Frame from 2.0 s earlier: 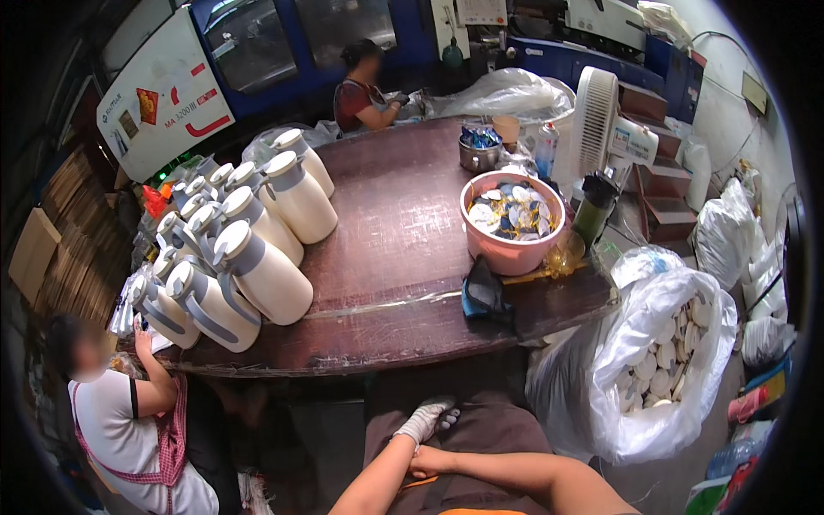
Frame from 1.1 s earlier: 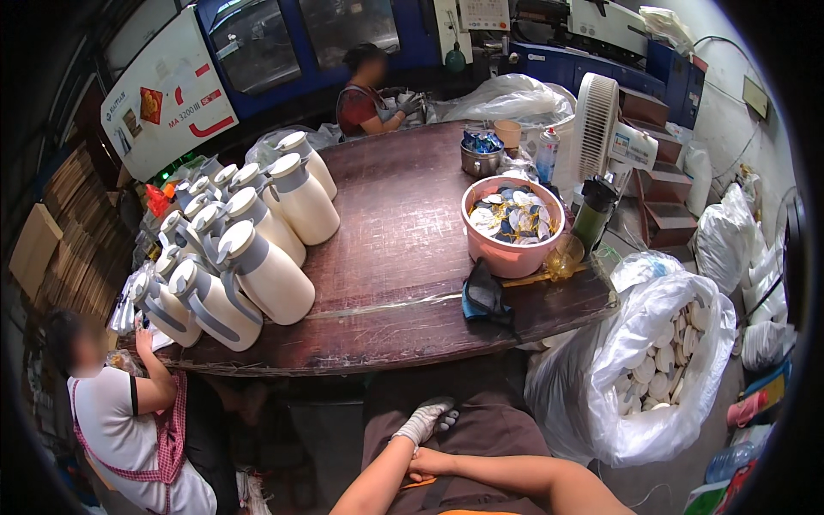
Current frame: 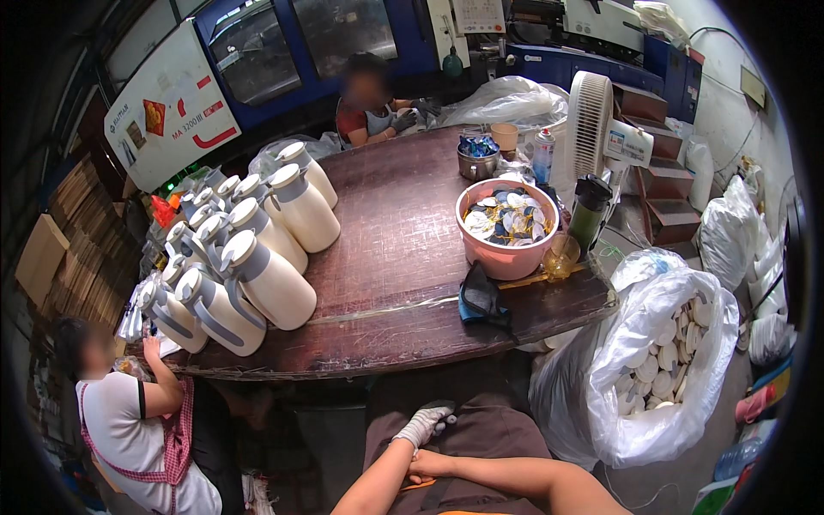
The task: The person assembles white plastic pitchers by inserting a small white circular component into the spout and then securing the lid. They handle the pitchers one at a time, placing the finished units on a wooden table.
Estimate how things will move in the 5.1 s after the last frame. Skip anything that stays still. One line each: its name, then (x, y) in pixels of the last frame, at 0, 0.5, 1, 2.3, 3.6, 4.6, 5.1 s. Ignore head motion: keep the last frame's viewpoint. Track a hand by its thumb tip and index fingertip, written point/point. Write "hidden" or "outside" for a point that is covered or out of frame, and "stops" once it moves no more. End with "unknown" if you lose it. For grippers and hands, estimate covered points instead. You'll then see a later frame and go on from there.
left hand: (449, 406)/(453, 405) (449, 408)/(453, 409) (445, 409)/(449, 409) (443, 406)/(449, 409) (454, 412)/(459, 417) (434, 408)/(438, 405) (428, 409)/(433, 406)
right hand: (399, 469)/(406, 477) (401, 472)/(407, 478) (398, 476)/(405, 482) (401, 481)/(414, 485) (409, 479)/(422, 485) (418, 480)/(428, 485) (418, 478)/(427, 482)

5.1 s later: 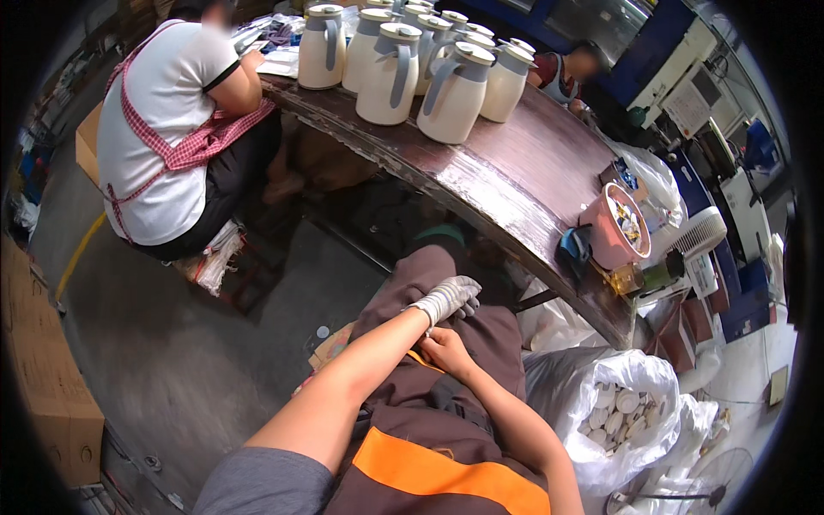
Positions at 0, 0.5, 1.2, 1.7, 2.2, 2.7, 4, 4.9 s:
left hand: (479, 287)/(480, 289) (477, 304)/(478, 306) (476, 304)/(477, 307) (486, 310)/(484, 315) (467, 260)/(483, 283) (451, 213)/(499, 227) (497, 195)/(494, 172) (499, 200)/(495, 179)
right hand: (420, 339)/(423, 348) (416, 341)/(412, 337) (415, 345)/(408, 342) (421, 346)/(415, 348) (421, 347)/(412, 347) (422, 349)/(411, 351) (502, 303)/(495, 295) (587, 122)/(595, 117)

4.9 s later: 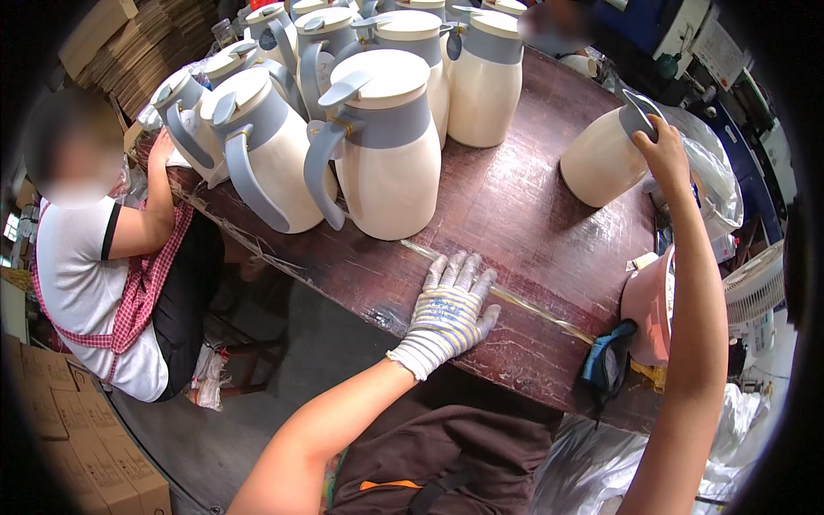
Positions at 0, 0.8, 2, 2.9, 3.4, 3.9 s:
white pitcher with gray handle: (608, 154) (471, 511) (503, 503) (449, 494) (468, 486) (496, 483)
white round pitcher lid: hidden hidden (582, 506) outside (521, 483) (542, 442)
left hand: (494, 308)/(487, 269) (498, 461)/(504, 448) (482, 489)/(496, 473) (493, 442)/(502, 429) (460, 455)/(479, 441) (479, 491)/(488, 466)
right hand: (634, 131)/(644, 115) outside (603, 509)/(604, 487) outside/(470, 514) (494, 506)/(507, 473) (522, 452)/(532, 425)

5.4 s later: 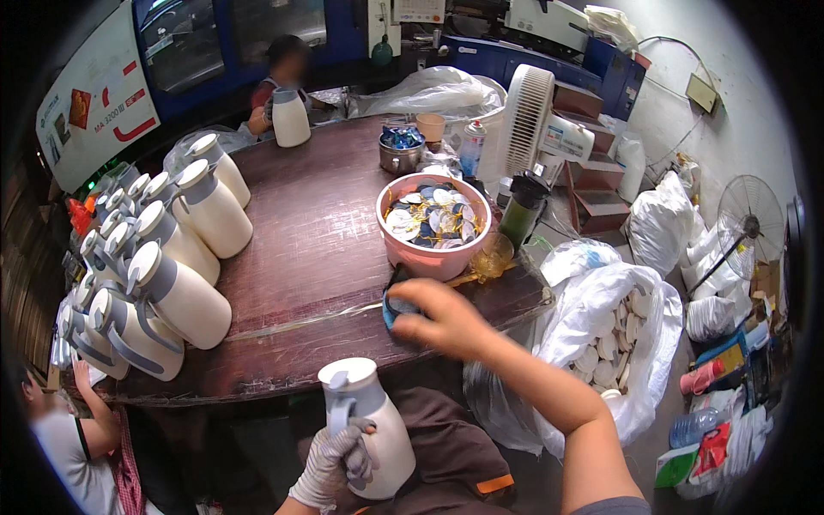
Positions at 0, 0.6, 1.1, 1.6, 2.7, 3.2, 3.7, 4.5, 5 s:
white pitcher with gray handle: (368, 431) (368, 420) (367, 420) (366, 424) (361, 425) (363, 430) (352, 435) (333, 451) (269, 432)
white round pitcher lid: (348, 373) (339, 360) (343, 360) (341, 363) (336, 363) (340, 360) (338, 374) (308, 393) (215, 395)
round tag with gold string: hidden hidden (421, 194) (432, 179) (295, 407) (320, 422) (387, 368) (372, 438) (209, 453)
left hand: (357, 429)/(374, 433) (348, 410)/(364, 417) (348, 409)/(365, 416) (326, 404)/(356, 410) (293, 407)/(293, 403) (335, 433)/(313, 415) (328, 435)/(326, 430) (304, 426)/(292, 410) (226, 430)/(219, 417)
right hand: (403, 325)/(398, 293) (401, 222)/(403, 203) (423, 196)/(424, 185) (440, 183)/(437, 182) (368, 428)/(357, 432) (327, 435)/(317, 415) (376, 374)/(390, 372) (377, 448)/(389, 439) (397, 427)/(393, 417)

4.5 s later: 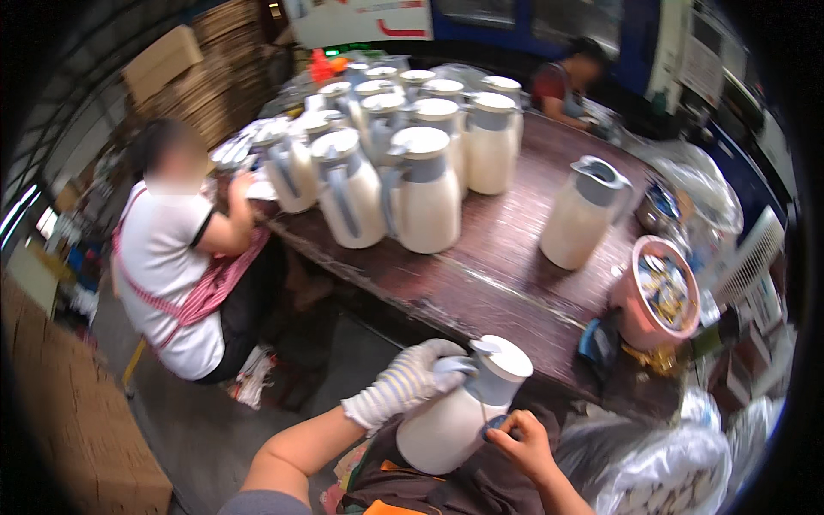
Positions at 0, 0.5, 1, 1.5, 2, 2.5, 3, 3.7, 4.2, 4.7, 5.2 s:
white pitcher with gray handle: (457, 412) (442, 360) (391, 226) (391, 211) stops
white pitcher with gray handle: (579, 215) (579, 215) (579, 215) (584, 226) (473, 429) (486, 434) (484, 427) (486, 430) (482, 433) (488, 453) (469, 445)
white round pitcher lid: (503, 357) (450, 303) (376, 172) (378, 158) stops
white round pitcher lid: hidden hidden hidden hidden hidden hidden hidden hidden hidden (557, 442) (521, 452)
round tag with gold string: (497, 426) (378, 343) (393, 224) (361, 215) (361, 215) (361, 215) hidden hidden hidden hidden hidden
left hand: (462, 378)/(461, 356) (406, 334)/(406, 318) (365, 216)/(346, 205) (356, 227)/(333, 205) (514, 374)/(532, 350) (497, 412)/(511, 393) (490, 402)/(504, 385) (493, 408)/(510, 390) (491, 415)/(506, 395) (504, 447)/(518, 424) (490, 410)/(511, 391)
right hand: (489, 436)/(503, 436) (519, 431)/(525, 422) (559, 362)/(562, 352) (598, 203)/(608, 179) (565, 454)/(568, 437) (653, 457)/(673, 448) (646, 447)/(669, 437) (644, 452)/(672, 441) (642, 453)/(674, 441) (529, 456)/(566, 406) (490, 471)/(504, 425)

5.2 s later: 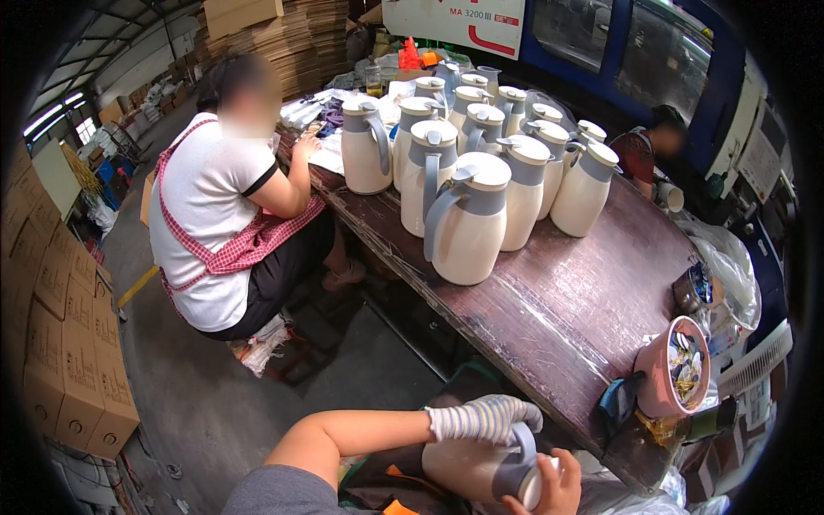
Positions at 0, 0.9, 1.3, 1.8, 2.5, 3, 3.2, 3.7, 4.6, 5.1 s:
white pitcher with gray handle: (479, 469) (493, 461) (484, 468) (536, 446) (535, 440) (528, 439) (526, 438) (526, 437) (539, 438) (521, 437)
white round pitcher lid: (538, 485) (558, 458) (553, 466) (575, 406) (571, 394) (566, 391) (564, 392) (565, 391) (583, 393) (571, 399)
round tag with gold string: hidden hidden hidden hidden (694, 347) (701, 350) (710, 357) (666, 386) (539, 423) (585, 428)
left hand: (514, 441)/(536, 427) (523, 443)/(538, 428) (506, 458)/(513, 451) (545, 451)/(539, 457) (544, 405)/(542, 438) (525, 393)/(532, 429) (523, 393)/(531, 426) (529, 410)/(532, 423) (520, 427)/(538, 427) (521, 426)/(518, 419)
right hand: (502, 499)/(532, 458) (534, 482)/(551, 444) (538, 473)/(548, 437) (663, 394)/(664, 389) (704, 347)/(703, 345) (703, 359)/(705, 355) (713, 366)/(715, 362) (671, 396)/(669, 394) (533, 437)/(539, 411) (572, 429)/(581, 434)

